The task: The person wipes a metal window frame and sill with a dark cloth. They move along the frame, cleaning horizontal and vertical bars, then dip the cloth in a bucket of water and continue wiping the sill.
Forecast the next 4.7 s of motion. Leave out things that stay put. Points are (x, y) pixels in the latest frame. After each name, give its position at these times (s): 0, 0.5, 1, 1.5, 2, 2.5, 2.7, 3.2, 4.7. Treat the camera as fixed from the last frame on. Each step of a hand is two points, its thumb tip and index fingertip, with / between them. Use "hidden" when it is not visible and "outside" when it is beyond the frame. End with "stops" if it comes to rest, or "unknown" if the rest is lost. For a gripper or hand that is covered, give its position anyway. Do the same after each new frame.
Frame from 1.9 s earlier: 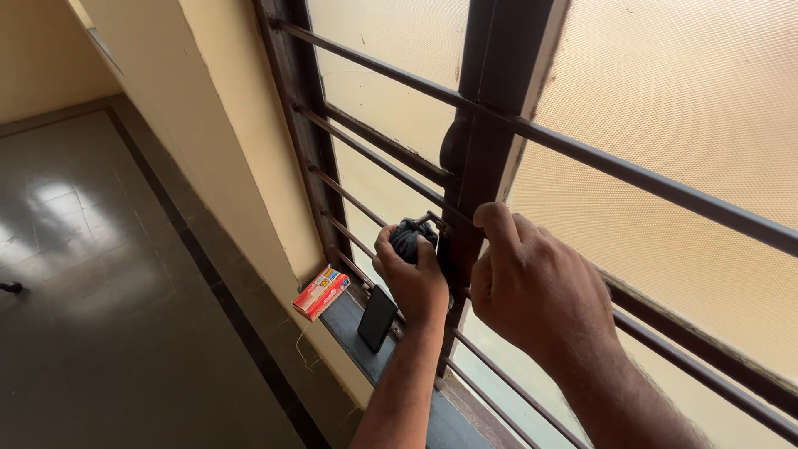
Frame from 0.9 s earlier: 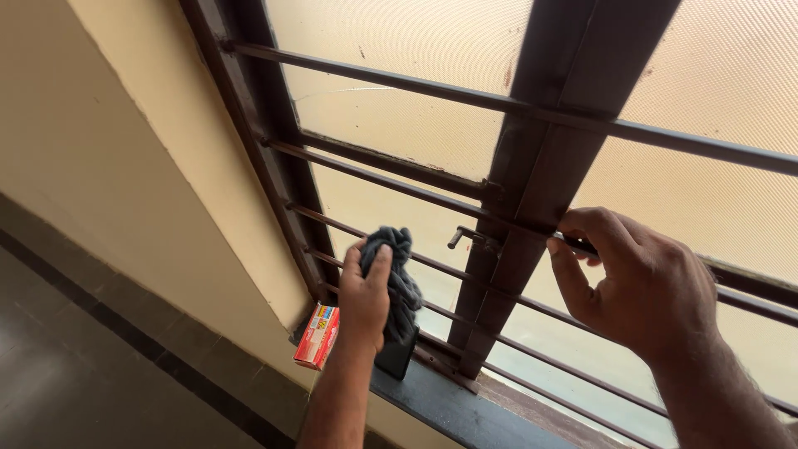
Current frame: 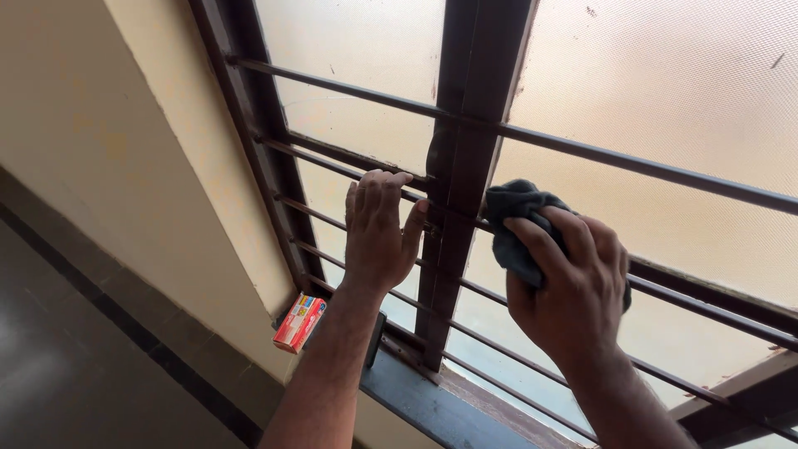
dark grey cloth: (526, 229) (565, 244) (538, 233) (607, 255) (502, 221) (753, 343) (740, 369) (504, 307) (517, 333)
left hand: (426, 202)/(408, 175) (441, 212)/(391, 195) (436, 218)/(383, 204) (432, 208)/(390, 191) (424, 201)/(391, 181) (423, 197)/(397, 178) (412, 199)/(395, 175) (413, 198)/(389, 166) (405, 204)/(391, 169)
right hand: (513, 257)/(512, 219) (560, 280)/(562, 238) (512, 240)/(536, 233) (589, 247)/(614, 257) (481, 208)/(496, 209) (713, 333)/(770, 331) (711, 358)/(779, 373) (452, 289)/(461, 272) (498, 313)/(517, 306)

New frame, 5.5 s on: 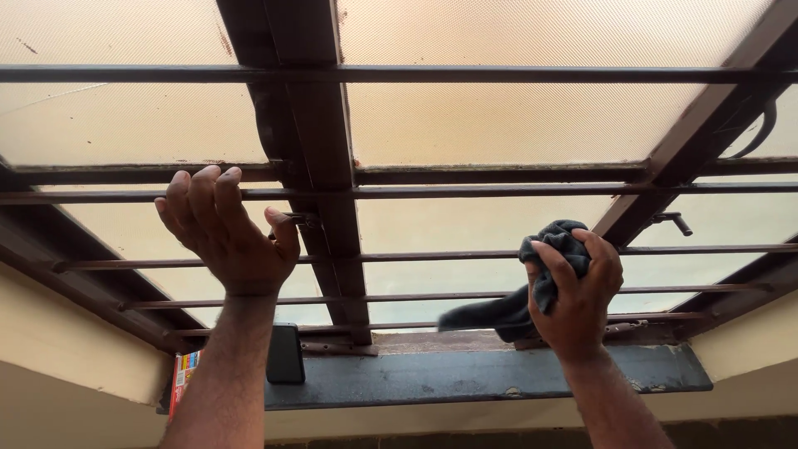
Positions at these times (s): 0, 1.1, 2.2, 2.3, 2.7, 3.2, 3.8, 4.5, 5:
dark grey cloth: (549, 272) (493, 301) (528, 295) (494, 296) (430, 313) (404, 306) (476, 325) (422, 332) (464, 331)
left hand: (269, 204)/(231, 172) (270, 209)/(231, 176) (276, 216)/(222, 181) (275, 218)/(220, 182) (266, 220)/(216, 189) (275, 219)/(224, 188) (275, 207)/(224, 177) (453, 370)/(433, 362) (499, 352)/(466, 351)
right hand: (525, 261)/(535, 243) (476, 307)/(483, 279) (501, 310)/(502, 291) (472, 314)/(469, 295) (428, 327)/(419, 302) (414, 317)/(390, 300) (479, 335)/(470, 317) (440, 354)/(419, 335) (475, 347)/(469, 330)

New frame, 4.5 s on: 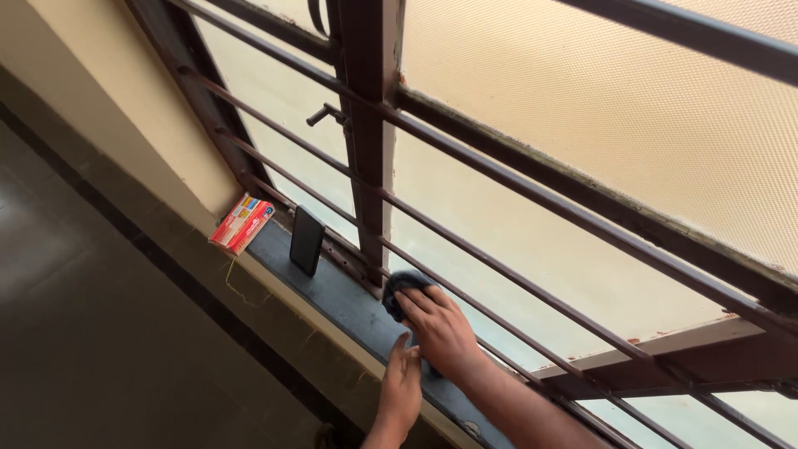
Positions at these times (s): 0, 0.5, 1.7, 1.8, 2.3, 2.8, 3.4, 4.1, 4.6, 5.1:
dark grey cloth: (404, 293) (443, 323) (458, 350) (435, 335) (405, 203) (444, 225) (473, 249) (505, 288) (423, 282) (409, 257)
left hand: (415, 348)/(408, 330) (474, 374)/(449, 348) (460, 376)/(458, 351) (415, 332)/(426, 332) (389, 184)/(363, 197) (434, 210)/(415, 210) (484, 238)/(446, 241) (515, 276)/(478, 267) (427, 275)/(397, 275) (398, 249)/(368, 253)
right hand: (405, 323)/(398, 293) (441, 343)/(450, 326) (522, 373)/(523, 340) (528, 378)/(535, 338) (493, 285)/(489, 264) (519, 284)/(512, 254) (591, 236)/(584, 201) (482, 221)/(511, 219) (425, 148)/(438, 139) (434, 148)/(443, 122)

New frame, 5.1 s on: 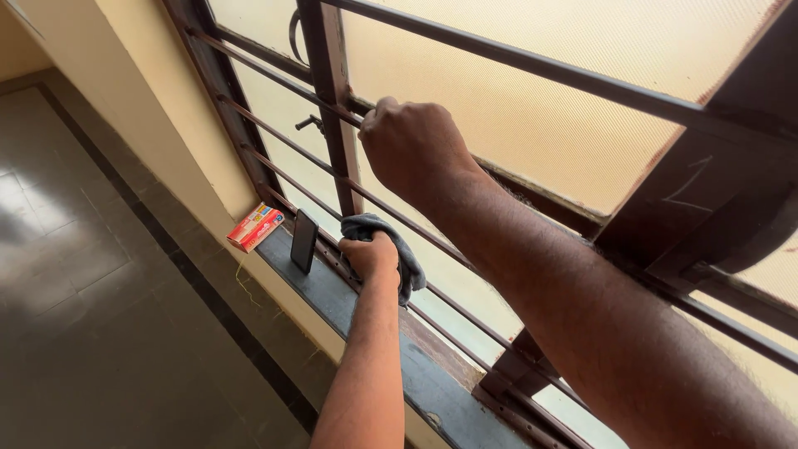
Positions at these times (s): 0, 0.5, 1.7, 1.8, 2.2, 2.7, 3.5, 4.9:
dark grey cloth: (384, 244) (403, 277) (408, 243) (358, 214) (282, 94) (243, 45) (266, 55) (236, 30)
left hand: (374, 235)/(349, 239) (411, 278)/(394, 263) (381, 215)/(372, 191) (341, 189)/(341, 178) (289, 64)/(252, 39) (242, 16)/(190, 10) (282, 31)/(237, 30) (250, 11)/outside
right hand: (386, 135)/(394, 117) (370, 131)/(389, 109) (360, 134)/(399, 135) (362, 133)/(401, 133) (364, 131)/(403, 137) (325, 80)/(342, 66) (335, 66)/(341, 61) (318, 78)/(344, 40)

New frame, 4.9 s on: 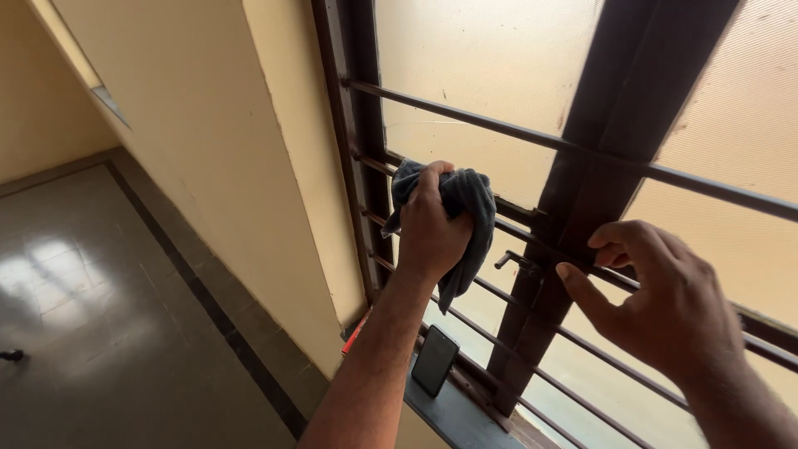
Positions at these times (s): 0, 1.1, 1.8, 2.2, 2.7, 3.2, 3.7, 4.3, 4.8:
dark grey cloth: (451, 215) (433, 106) (403, 87) (450, 111) (418, 103) (361, 83) (457, 117) (675, 90) (643, 206)
left hand: (472, 200)/(450, 169) (409, 180)/(403, 176) (415, 172)/(410, 182) (426, 180)/(407, 186) (443, 208)/(407, 188) (427, 202)/(414, 164) (426, 195)/(406, 180) (428, 201)/(409, 186) (432, 211)/(413, 170)
right hand: (567, 279)/(599, 245) (422, 120)/(415, 77) (412, 110)/(382, 75) (481, 131)/(462, 65) (437, 113)/(428, 76) (377, 96)/(371, 59) (477, 138)/(451, 89) (672, 137)/(671, 75) (620, 225)/(619, 198)

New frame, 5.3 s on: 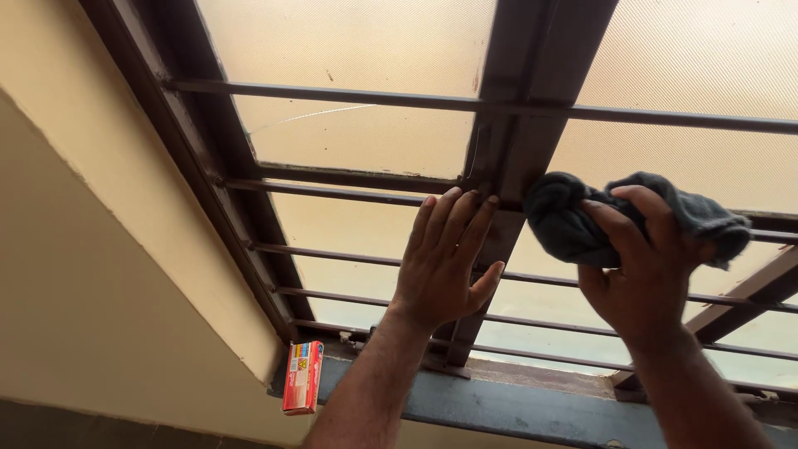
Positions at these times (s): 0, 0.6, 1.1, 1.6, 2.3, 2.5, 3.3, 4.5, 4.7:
dark grey cloth: (614, 222) (623, 227) (718, 232) (738, 235) outside (797, 241) (640, 273) (494, 316) (554, 320)
left hand: (497, 258)/(488, 200) (517, 251)/(484, 205) (519, 246)/(486, 202) (515, 232)/(480, 204) (517, 235)/(482, 204) (517, 234)/(485, 202) (499, 234)/(481, 202) (480, 232)/(478, 198) (484, 233)/(481, 200)
right hand: (585, 238)/(592, 208) (551, 220)/(601, 207) (674, 234)/(717, 228) (684, 227)/(719, 236) (753, 252)/outside (749, 249)/outside (618, 268)/(634, 278) (464, 324)/(484, 319) (543, 325)/(564, 323)

